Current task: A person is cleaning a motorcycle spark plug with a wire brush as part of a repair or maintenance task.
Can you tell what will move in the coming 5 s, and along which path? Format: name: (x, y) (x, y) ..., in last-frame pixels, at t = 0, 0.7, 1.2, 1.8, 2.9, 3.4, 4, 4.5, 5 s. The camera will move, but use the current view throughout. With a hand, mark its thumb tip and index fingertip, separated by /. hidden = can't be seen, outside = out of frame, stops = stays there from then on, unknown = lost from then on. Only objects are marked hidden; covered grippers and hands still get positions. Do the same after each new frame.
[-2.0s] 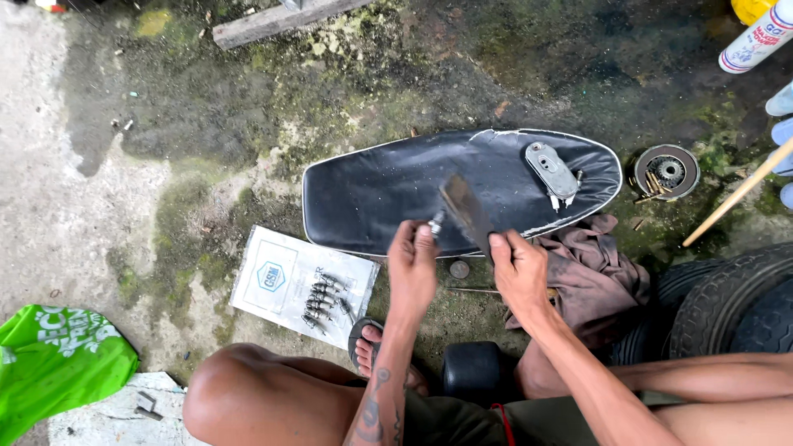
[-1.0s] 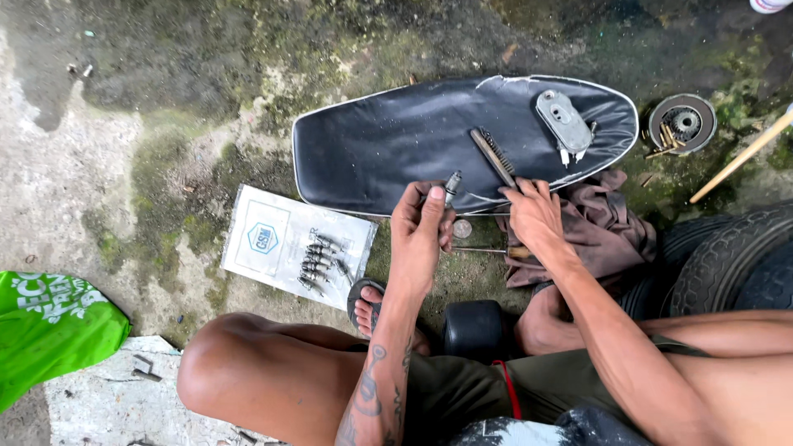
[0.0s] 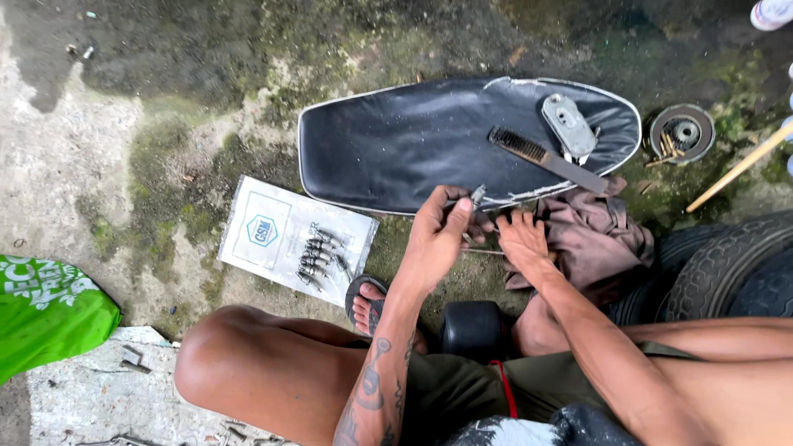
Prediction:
spark plug: (476, 198) (442, 182) (447, 146) (480, 171) (477, 177) (473, 178) (463, 168) stops
thin metal pick: hidden (495, 219) (489, 153) (502, 176) (493, 182) (491, 179) (482, 176) (485, 168) (490, 165)
left hand: (464, 201)/(475, 199) (433, 188)/(449, 178) (441, 150)/(459, 147) (468, 176)/(486, 168) (468, 178)/(482, 169) (467, 182)/(484, 175) (462, 176)/(475, 160) (465, 165)/(479, 157) (465, 164)/(473, 156)
right hand: (504, 237)/(503, 223) (512, 236)/(507, 237) (493, 168)/(465, 172) (512, 182)/(498, 189) (503, 184)/(487, 185) (495, 183)/(478, 195) (485, 181)/(467, 193) (490, 173)/(472, 186) (491, 172)/(477, 184)

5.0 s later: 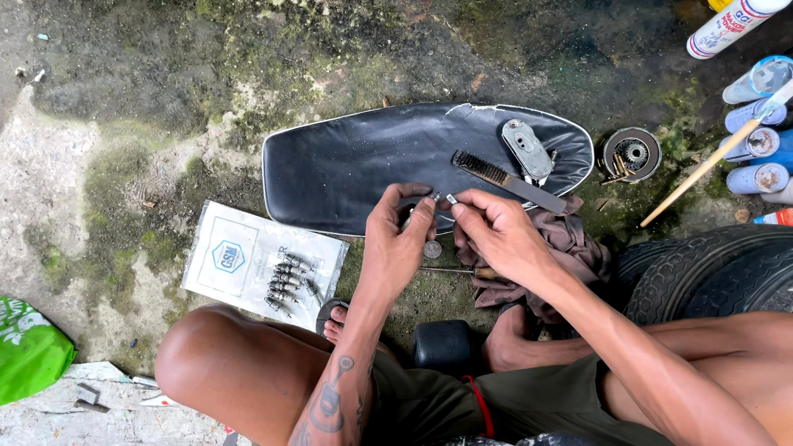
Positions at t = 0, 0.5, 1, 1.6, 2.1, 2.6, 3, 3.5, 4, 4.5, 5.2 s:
left hand: (428, 202)/(437, 193) (429, 204)/(440, 196) (431, 211)/(444, 198) (440, 215)/(449, 201) (433, 209)/(441, 188) (423, 201)/(433, 188) (424, 198)/(442, 192) (426, 204)/(443, 192) (430, 205)/(442, 197) (441, 212)/(452, 202) (430, 206)/(449, 198)
right hand: (455, 208)/(442, 220) (457, 209)/(446, 223) (458, 213)/(443, 221) (452, 216)/(443, 220) (459, 208)/(444, 223) (457, 219)/(443, 213) (461, 209)/(443, 208) (457, 213)/(433, 199) (459, 218)/(434, 201) (467, 218)/(443, 211) (461, 204)/(447, 208)

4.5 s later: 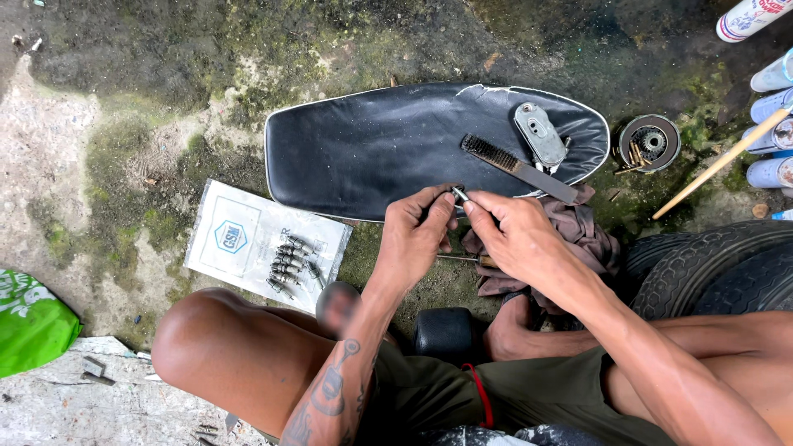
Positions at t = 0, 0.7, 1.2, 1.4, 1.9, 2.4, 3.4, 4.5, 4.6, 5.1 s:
spark plug: (451, 192) (444, 190) (455, 192) (455, 192) (455, 194) (461, 199) (447, 208) (460, 215) stops
thin metal pick: (462, 196) (465, 191) (468, 196) (465, 197) (466, 199) (469, 205) (478, 193) (472, 204) (473, 204) (506, 250)
left hand: (448, 200)/(460, 189) (437, 193)/(457, 185) (447, 196)/(464, 192) (445, 196)/(462, 191) (451, 196)/(461, 187) (454, 204)/(471, 195) (446, 199)/(459, 185) (453, 201)/(475, 195) stops
right hand: (476, 207)/(450, 198) (470, 192)/(455, 195) (472, 204)/(464, 208) (473, 203)/(460, 211) (471, 203)/(458, 205) (479, 213)/(473, 209) (485, 204)/(472, 218) (478, 207)/(476, 237) stops

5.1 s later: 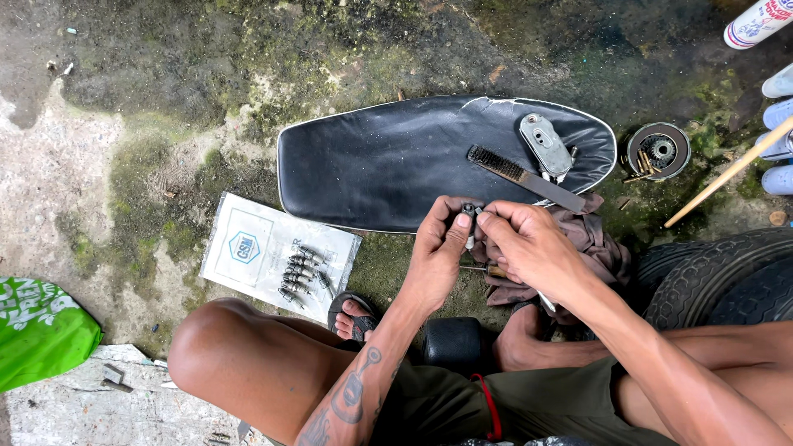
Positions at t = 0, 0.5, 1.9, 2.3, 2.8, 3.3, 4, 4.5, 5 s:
spark plug: (470, 223) (467, 215) (445, 200) (448, 196) (448, 198) (458, 208) (443, 195) (441, 196) (424, 185)
wire brush: (525, 178) (525, 178) (521, 168) (514, 165) (456, 172) (459, 169) (455, 163) (448, 171) (445, 175)
thin metal pick: (513, 258) (511, 260) (490, 204) (490, 204) hidden hidden hidden hidden hidden
left hand: (464, 213)/(484, 206) (461, 208)/(477, 198) (445, 210)/(450, 196) (441, 205)/(455, 192) (436, 197)/(454, 199) (444, 201)/(462, 213) (431, 198)/(449, 191) (433, 199)/(451, 194) (418, 187)/(434, 178)
right hand: (484, 218)/(482, 242) (481, 213)/(474, 238) (532, 202)/(536, 168) (524, 191)/(530, 178) (481, 188)/(480, 221) (481, 188)/(488, 210) (472, 188)/(483, 216) (468, 193)/(474, 222) (464, 200)/(474, 225)

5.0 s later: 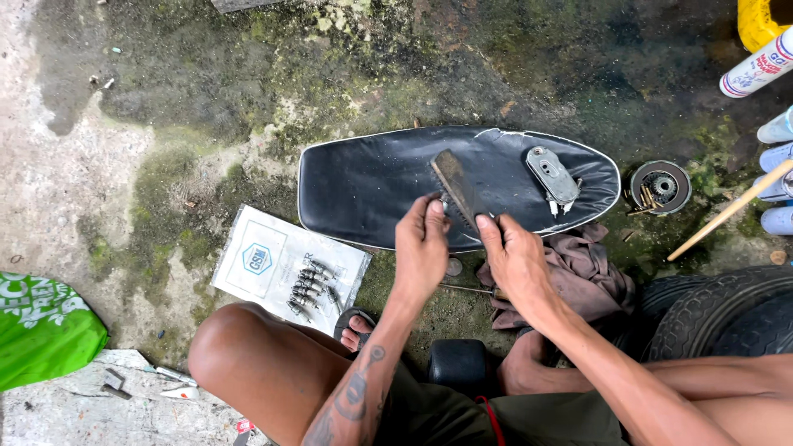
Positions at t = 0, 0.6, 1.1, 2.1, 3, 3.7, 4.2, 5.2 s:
spark plug: (444, 204) (456, 221) (454, 219) (458, 223) (449, 223) stops
left hand: (438, 206)/(452, 199) (448, 223)/(468, 226) (442, 214)/(461, 216) (452, 216)/(469, 234) (432, 215)/(452, 236) (444, 205)/(453, 230) (439, 210)/(457, 233) (433, 208)/(447, 238)
right hand: (480, 221)/(488, 245) (480, 221)/(488, 247) (489, 213)/(492, 252) (480, 217)/(481, 250) (485, 215)/(493, 245) (492, 209)/(495, 240) (483, 222)/(489, 240) (483, 220)/(493, 231)

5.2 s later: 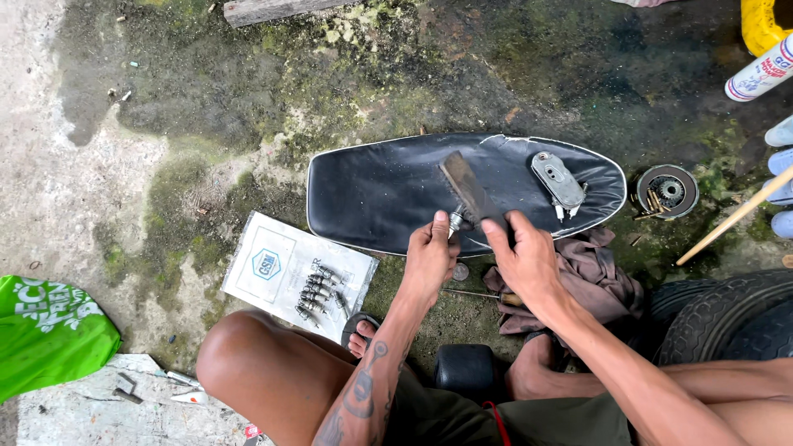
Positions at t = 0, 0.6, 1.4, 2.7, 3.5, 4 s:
left hand: (439, 212)/(453, 240) (441, 216)/(474, 243) (451, 209)/(468, 245) (439, 217)/(451, 236) (458, 225)/(470, 233) (453, 225)/(470, 243)

